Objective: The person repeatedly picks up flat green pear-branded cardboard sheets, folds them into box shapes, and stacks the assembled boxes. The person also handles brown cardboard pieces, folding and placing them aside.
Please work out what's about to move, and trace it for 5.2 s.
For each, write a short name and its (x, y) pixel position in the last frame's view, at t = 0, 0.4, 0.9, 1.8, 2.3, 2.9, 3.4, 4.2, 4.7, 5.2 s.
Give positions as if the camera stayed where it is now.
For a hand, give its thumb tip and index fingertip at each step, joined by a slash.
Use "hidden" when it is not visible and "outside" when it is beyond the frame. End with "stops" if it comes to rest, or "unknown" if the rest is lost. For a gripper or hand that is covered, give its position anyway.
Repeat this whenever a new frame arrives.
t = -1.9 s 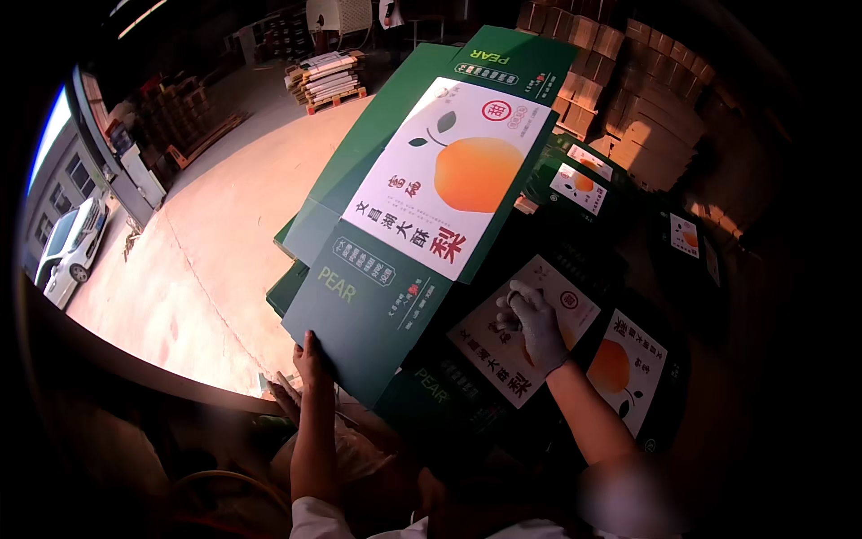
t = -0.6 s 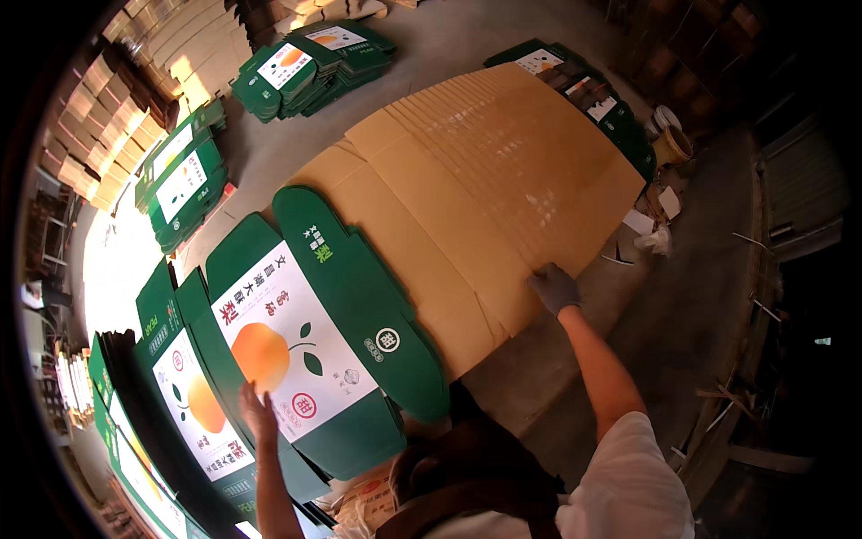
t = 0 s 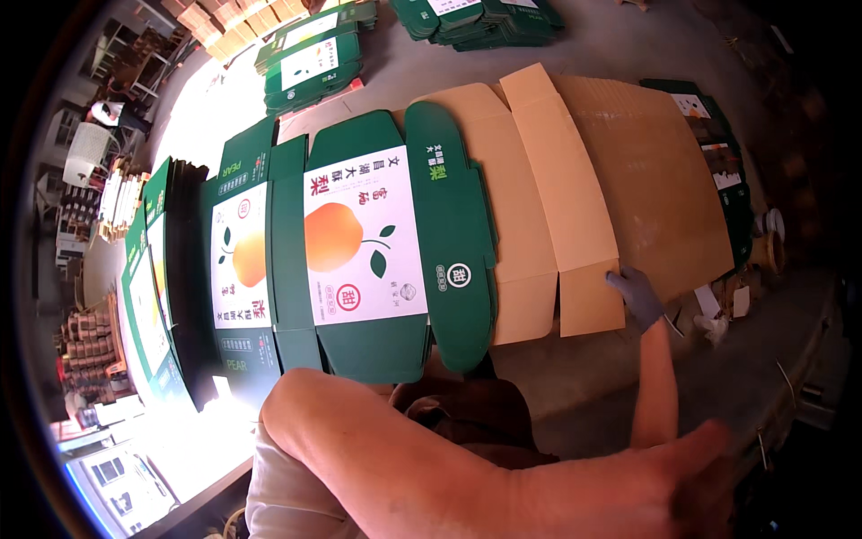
green pear carton lid panel with brown back: (613, 195) (584, 186) (123, 347) (359, 230) (317, 245) (312, 257) (314, 255) (314, 254) (313, 253) (308, 250)
right hand: (608, 274)/(605, 276) (625, 271)/(633, 280) (116, 359)/(106, 330) (330, 145)/(346, 130) (318, 144)/(329, 142) (319, 137)/(327, 127) (321, 127)/(324, 121) (320, 128)/(325, 125) (318, 129)/(323, 127) (318, 137)/(321, 128)

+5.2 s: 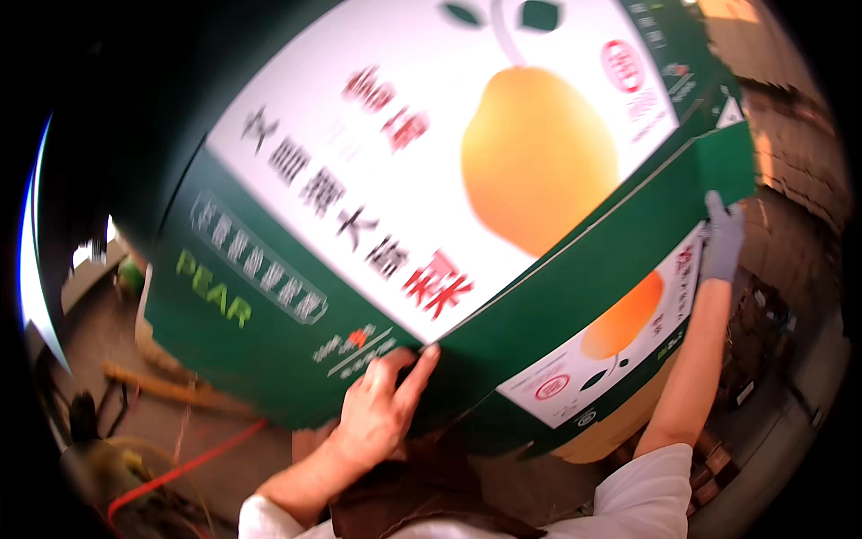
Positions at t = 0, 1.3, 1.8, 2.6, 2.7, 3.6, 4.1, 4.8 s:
green pear carton lid panel with brown back: (613, 330) (588, 317) (588, 317) (597, 315) (597, 316) (605, 313) (613, 304) (613, 304)
left hand: (414, 389)/(432, 352) (400, 385)/(406, 348) (401, 384)/(413, 348) (400, 387)/(413, 351) (401, 382)/(416, 346) (400, 380)/(418, 346) (426, 369)/(439, 336) (79, 325)/(87, 321)
right hand: (710, 195)/(716, 188) (687, 180)/(697, 175) (682, 187)/(714, 183) (639, 162)/(658, 141) (642, 157)/(659, 138) (649, 63)/(674, 52) (492, 168)/(551, 121) (394, 226)/(447, 173)

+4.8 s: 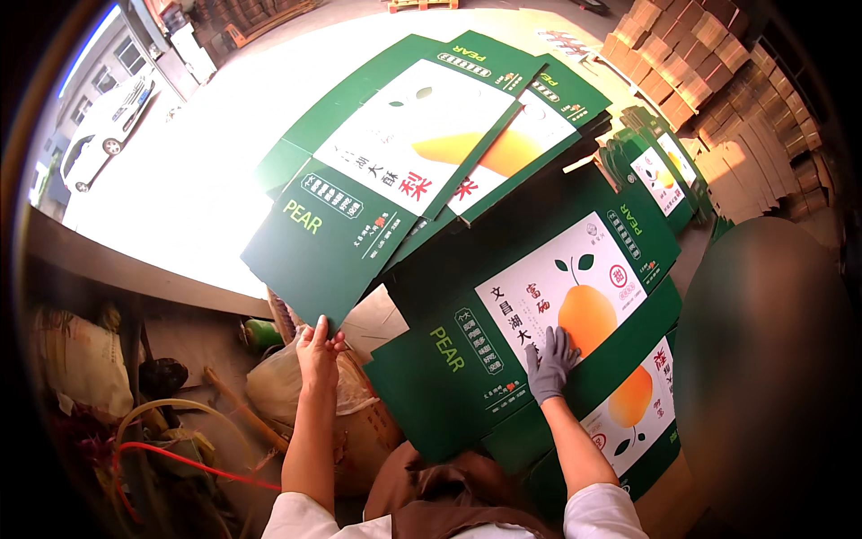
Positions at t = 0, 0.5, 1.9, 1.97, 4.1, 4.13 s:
green PEAR carton panel: (397, 146) (422, 250) (550, 322) stops
green pear carton lid panel with brown back: hidden hidden (665, 514) (666, 513) (639, 423) (640, 424)
left hand: (320, 319)/(323, 322) (300, 433)/(303, 422) (507, 452)/(495, 451) (504, 446)/(491, 447) (552, 443)/(540, 435) (550, 441)/(537, 435)
right hand: (528, 348)/(551, 329) (488, 293)/(484, 288) outside outside (669, 333)/(667, 336) (669, 335)/(668, 339)

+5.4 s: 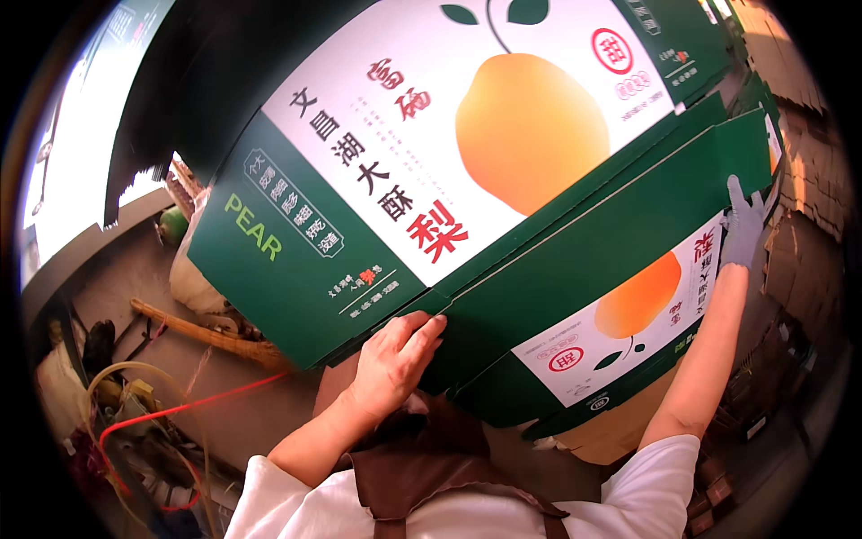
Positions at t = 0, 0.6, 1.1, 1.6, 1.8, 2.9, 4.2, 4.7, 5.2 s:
left hand: (432, 343)/(440, 320) (416, 340)/(436, 305) (413, 342)/(437, 299) (418, 338)/(438, 299) (418, 339)/(437, 299) (399, 338)/(409, 303) (397, 337)/(413, 300) (403, 332)/(417, 295) (401, 339)/(415, 302)
right hand: (732, 174)/(740, 174) (733, 163)/(734, 160) (734, 164)/(732, 162) (733, 161)/(734, 159) (730, 159)/(732, 157) (697, 166)/(720, 169) (635, 156)/(664, 133) (580, 158)/(614, 123) (580, 95)/(609, 60)

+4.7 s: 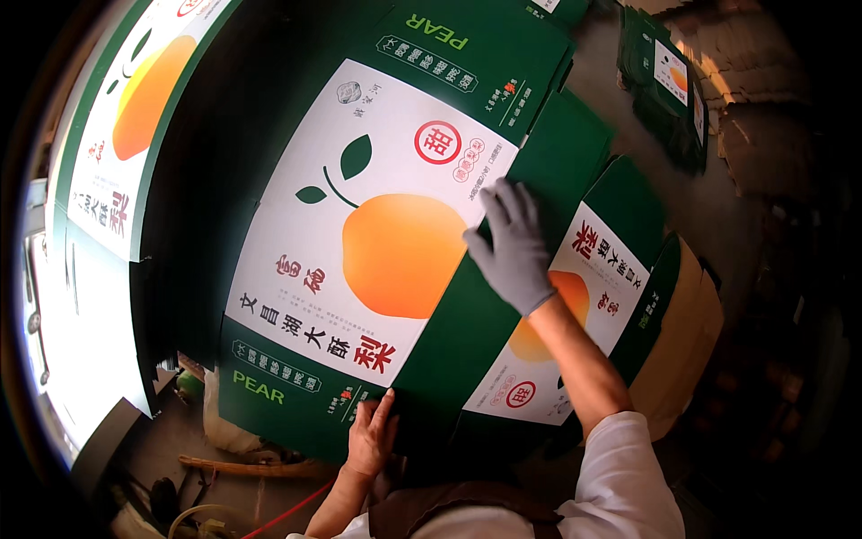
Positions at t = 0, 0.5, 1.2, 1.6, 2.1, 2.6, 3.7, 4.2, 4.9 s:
green PEAR carton panel: (132, 115) (132, 115) (132, 115) (132, 115) (182, 94) (249, 136) (339, 157) (364, 232) (364, 232)
green pear carton lid panel with brown back: hidden hidden hidden hidden hidden hidden hidden (672, 380) (697, 420)
left hand: (395, 419)/(391, 391) (397, 425)/(393, 395) (403, 407)/(398, 381) (279, 408)/(251, 398) (180, 392)/(158, 375) (169, 384)/(138, 353) (215, 374)/(209, 363) (464, 415)/(479, 399) (466, 399)/(477, 378)
right hand: (459, 244)/(476, 198) (440, 189)/(453, 141) (385, 259)/(401, 210) (346, 341)/(353, 297) (200, 194)/(250, 159) (286, 223)/(295, 214) (498, 379)/(505, 367) (621, 422)/(620, 423) (663, 451)/(661, 441)

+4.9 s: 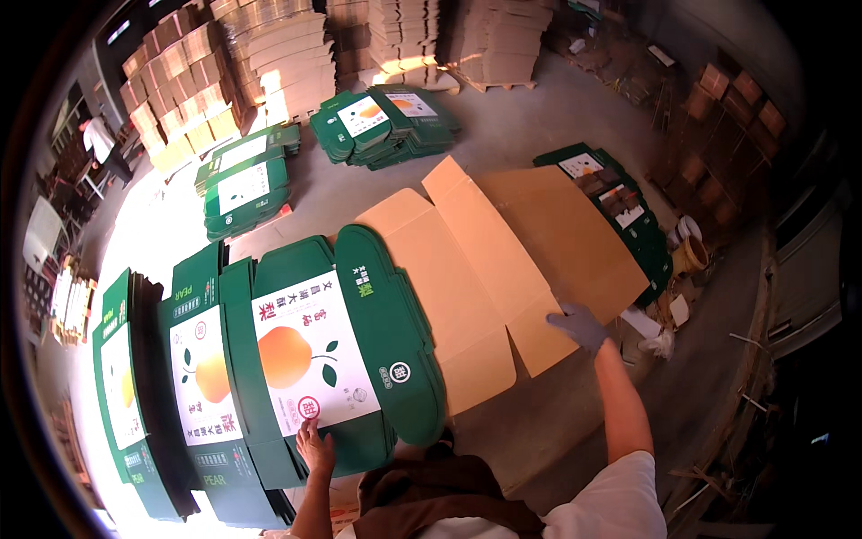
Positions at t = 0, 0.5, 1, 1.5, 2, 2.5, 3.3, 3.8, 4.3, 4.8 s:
green pear carton lid panel with brown back: (539, 256) (254, 334) (297, 353) (315, 359) (285, 369) (268, 367) stops
left hand: (331, 439)/(316, 421) (323, 421)/(325, 409) (285, 435)/(294, 434) (286, 469)/(285, 474) (277, 463)/(274, 464) (276, 459)/(254, 441) (275, 461)/(255, 441) (270, 463)/(255, 440) (277, 462)/(256, 441) (278, 463)/(256, 441)
right hand: (549, 318)/(546, 313) (295, 391)/(312, 378) (261, 441)/(278, 440) (285, 273)/(299, 257) (272, 266)/(279, 254) (249, 257)/(253, 251) stops

